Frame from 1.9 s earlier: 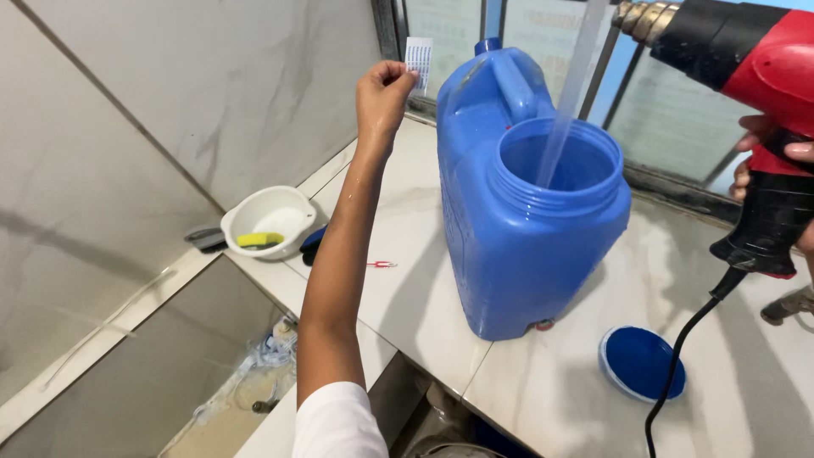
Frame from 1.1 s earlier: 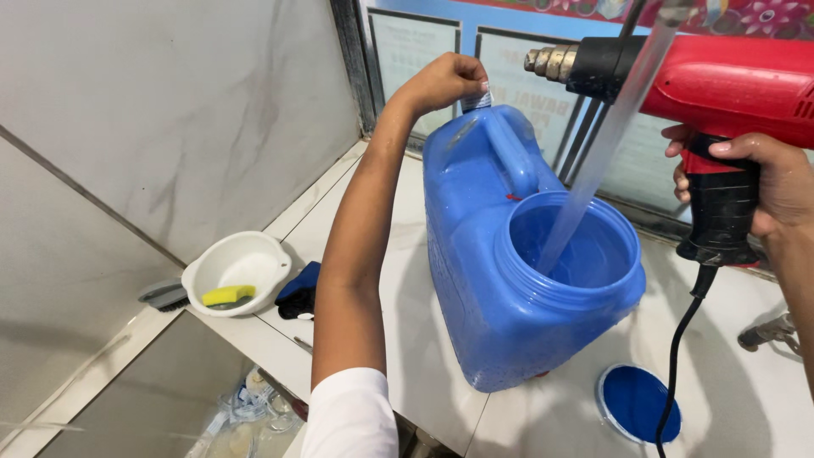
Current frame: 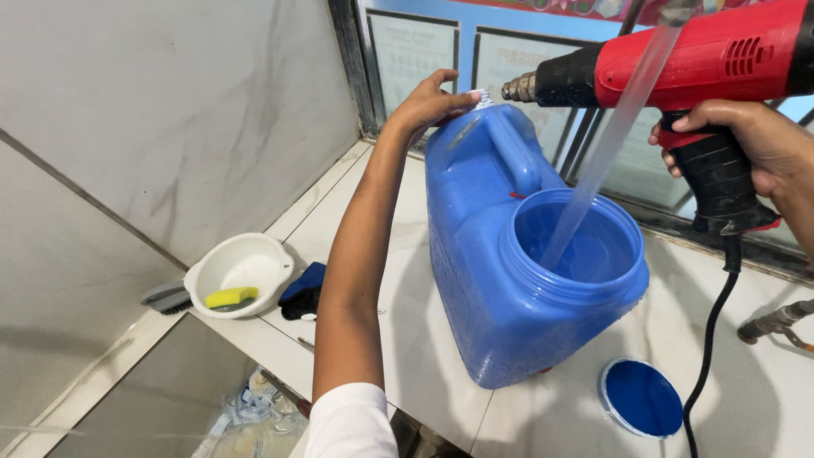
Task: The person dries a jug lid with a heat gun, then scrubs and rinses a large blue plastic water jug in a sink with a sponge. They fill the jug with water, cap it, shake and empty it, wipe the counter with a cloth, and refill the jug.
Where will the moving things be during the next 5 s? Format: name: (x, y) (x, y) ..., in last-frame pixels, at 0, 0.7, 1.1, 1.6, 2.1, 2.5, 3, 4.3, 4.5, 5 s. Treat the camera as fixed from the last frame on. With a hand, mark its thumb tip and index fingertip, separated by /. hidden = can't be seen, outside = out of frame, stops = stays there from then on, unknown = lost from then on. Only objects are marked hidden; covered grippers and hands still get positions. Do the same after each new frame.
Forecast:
red and black heat gun: (693, 74) (735, 86) outside hidden hidden hidden hidden hidden hidden hidden
red jug lid: hidden hidden hidden hidden hidden outside outside outside outside (283, 449)
scissors with mint green handles: hidden hidden (339, 373) (339, 373) (339, 373) (339, 373) (339, 373) (339, 373) (352, 366) outside
left hand: (476, 93)/(456, 73) (358, 83)/(373, 67) (770, 395)/(802, 380) outside outside/(611, 453) outside outside outside outside outside
right hand: (683, 126)/(661, 125) (722, 135)/(698, 123) outside outside outside outside outside (345, 361)/(354, 357) (365, 363)/(372, 344) (315, 438)/outside

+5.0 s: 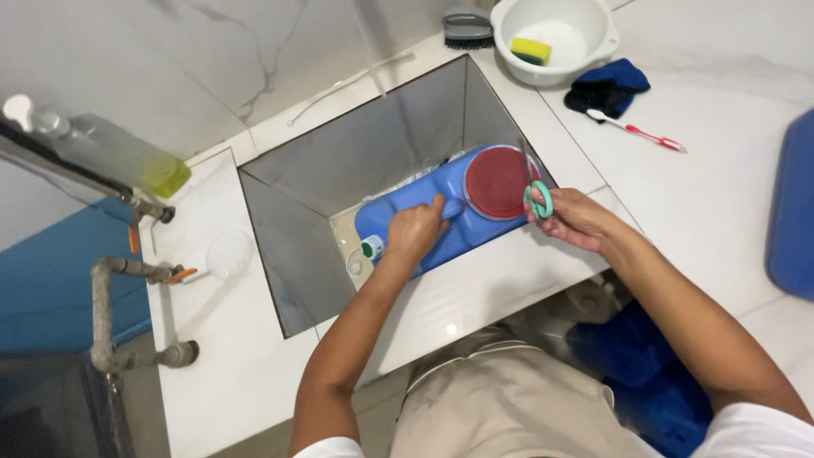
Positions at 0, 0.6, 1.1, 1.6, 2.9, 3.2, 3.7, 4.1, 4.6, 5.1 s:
blue jug with small green cap: (439, 214) (446, 211) (444, 212) (442, 213) (451, 215) (453, 217) (454, 215) (453, 223) (425, 189) (404, 205)
red jug lid: (500, 182) (510, 180) (505, 181) (505, 181) (512, 187) (512, 188) (515, 187) (512, 192) (445, 110) (387, 140)
scissors with mint green handles: (535, 191) (543, 176) (542, 173) (540, 161) (468, 139) (489, 116) (501, 131) (419, 172) (437, 128) (486, 119)
small white cap seal: (373, 247) (386, 242) (382, 243) (379, 242) (381, 249) (383, 252) (384, 252) (386, 252) (378, 239) (391, 216)
left hand: (447, 226)/(435, 208) (462, 222)/(449, 207) (456, 220)/(444, 208) (454, 219)/(441, 207) (455, 227)/(443, 216) (457, 230)/(445, 218) (459, 229)/(447, 218) (459, 227)/(447, 217) (430, 179)/(413, 177) (370, 203)/(354, 204)
right hand: (541, 185)/(530, 204) (571, 158)/(535, 190) (567, 152)/(536, 182) (555, 138)/(537, 168) (476, 150)/(468, 135) (495, 136)/(489, 131) (504, 143)/(505, 137) (446, 168)/(436, 159) (434, 149)/(432, 140) (496, 131)/(507, 119)

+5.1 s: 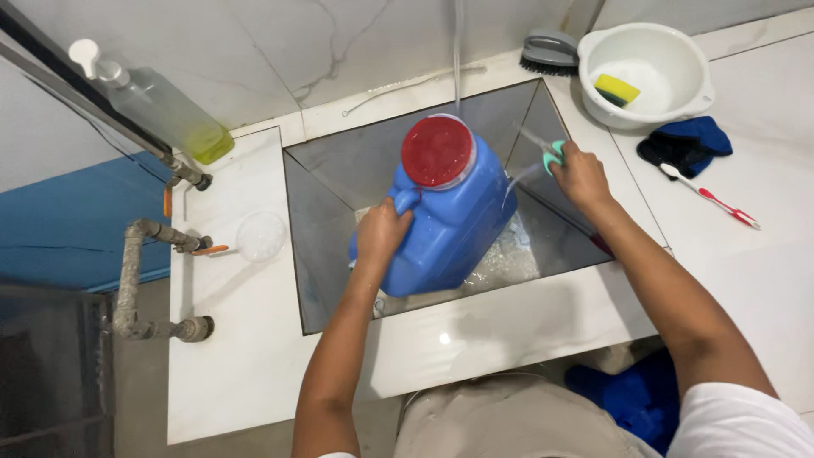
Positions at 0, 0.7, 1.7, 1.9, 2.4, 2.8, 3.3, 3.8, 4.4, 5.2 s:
blue jug with small green cap: (439, 219) (417, 204) (433, 196) (431, 195) (432, 200) (425, 203) (448, 222) (490, 228) (489, 223) (461, 211)
red jug lid: (438, 151) (346, 156) (374, 147) (374, 147) (370, 154) (351, 176) (445, 151) (554, 169) (566, 179) (521, 187)
scissors with mint green handles: (548, 151) (499, 232) (503, 201) (498, 209) (518, 197) (535, 214) (657, 189) (675, 205) stops
small white cap seal: (430, 230) (457, 200) (489, 215) (490, 214) (494, 211) (515, 215) hidden hidden hidden hidden
left hand: (408, 212)/(390, 210) (409, 156)/(410, 161) (444, 162)/(439, 162) (444, 164)/(442, 166) (442, 165)/(439, 166) (423, 161)/(422, 161) (418, 220)/(419, 211) (493, 219)/(489, 198) (489, 203)/(492, 189) (453, 183)/(454, 176)
right hand: (552, 164)/(565, 153) (505, 221)/(497, 252) (500, 217)/(511, 197) (503, 218)/(510, 199) (507, 196)/(512, 188) (527, 212)/(536, 205) (648, 197)/(666, 179) (507, 171)/(557, 132) (524, 173)/(560, 145) (499, 217)/(484, 192)

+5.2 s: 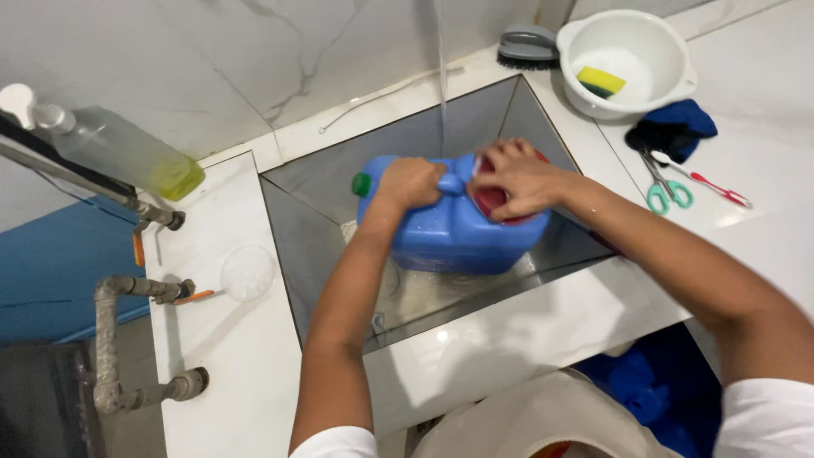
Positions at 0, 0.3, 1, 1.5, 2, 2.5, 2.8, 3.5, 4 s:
blue jug with small green cap: (452, 219) (470, 215) (472, 217) (454, 227) (464, 220) (498, 233) (509, 258) stops
red jug lid: (509, 186) (530, 164) (534, 169) (518, 213) (514, 161) (549, 103) (524, 124) (478, 122) (509, 122)
clear plastic lid seal ring: hidden hidden hidden hidden hidden (583, 97) (524, 124) (485, 127) (527, 128)
left hand: (437, 188)/(438, 180) (461, 181)/(462, 177) (458, 186)/(460, 181) (445, 204)/(444, 197) (446, 198)/(442, 191) (486, 228)/(484, 218) (498, 162)/(472, 154) (461, 101)/(459, 100) (485, 81)/(477, 99)
right hand: (490, 220)/(471, 194) (499, 177)/(502, 151) (512, 209)/(490, 178) (549, 256)/(483, 227) (495, 204)/(467, 139) (587, 70)/(520, 50) (569, 85)/(524, 84) (512, 81)/(472, 79) (550, 100)/(509, 82)

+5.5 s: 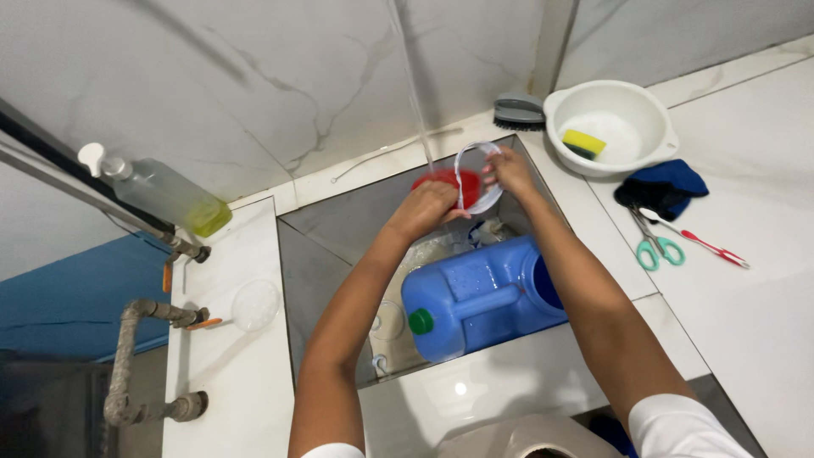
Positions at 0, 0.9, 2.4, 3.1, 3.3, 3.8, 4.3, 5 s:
red jug lid: (448, 190) hidden (644, 224) stops
blue and black cloth: (660, 190) (660, 190) (660, 190) (713, 178) (766, 151) (466, 159) (454, 201) outside
clear plastic lid seal ring: (480, 177) (432, 162) hidden hidden hidden hidden hidden hidden
left hand: (469, 218)/(451, 202) (441, 174)/(439, 176) (706, 285)/(702, 268) (737, 161)/(727, 147) (764, 108)/(761, 103) (437, 144)/(466, 143) (468, 169)/(473, 180) (801, 239)/outside
right hand: (487, 146)/(480, 150) (423, 158)/(417, 162) outside (791, 316)/(761, 303) outside/(796, 183) (458, 143)/(469, 136) (456, 143)/(456, 160) (750, 253)/(765, 241)

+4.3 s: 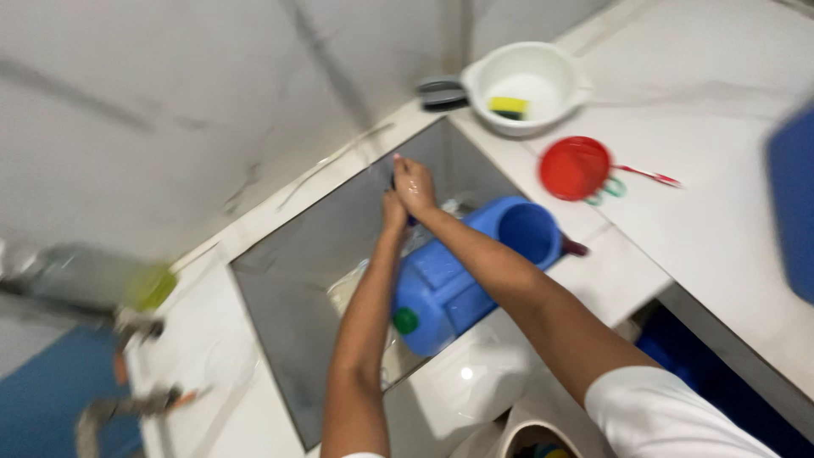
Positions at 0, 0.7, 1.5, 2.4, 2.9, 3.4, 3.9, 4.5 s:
blue and black cloth: (402, 197) (730, 178) (805, 240) outside (781, 275) outside (680, 281) outside
left hand: (406, 163)/(415, 173) (706, 147)/(744, 161) outside/(812, 220) outside (807, 306)/outside outside (706, 335)/(714, 306) outside
right hand: (387, 141)/(392, 157) (670, 171)/(679, 157) outside outside outside outside outside outside

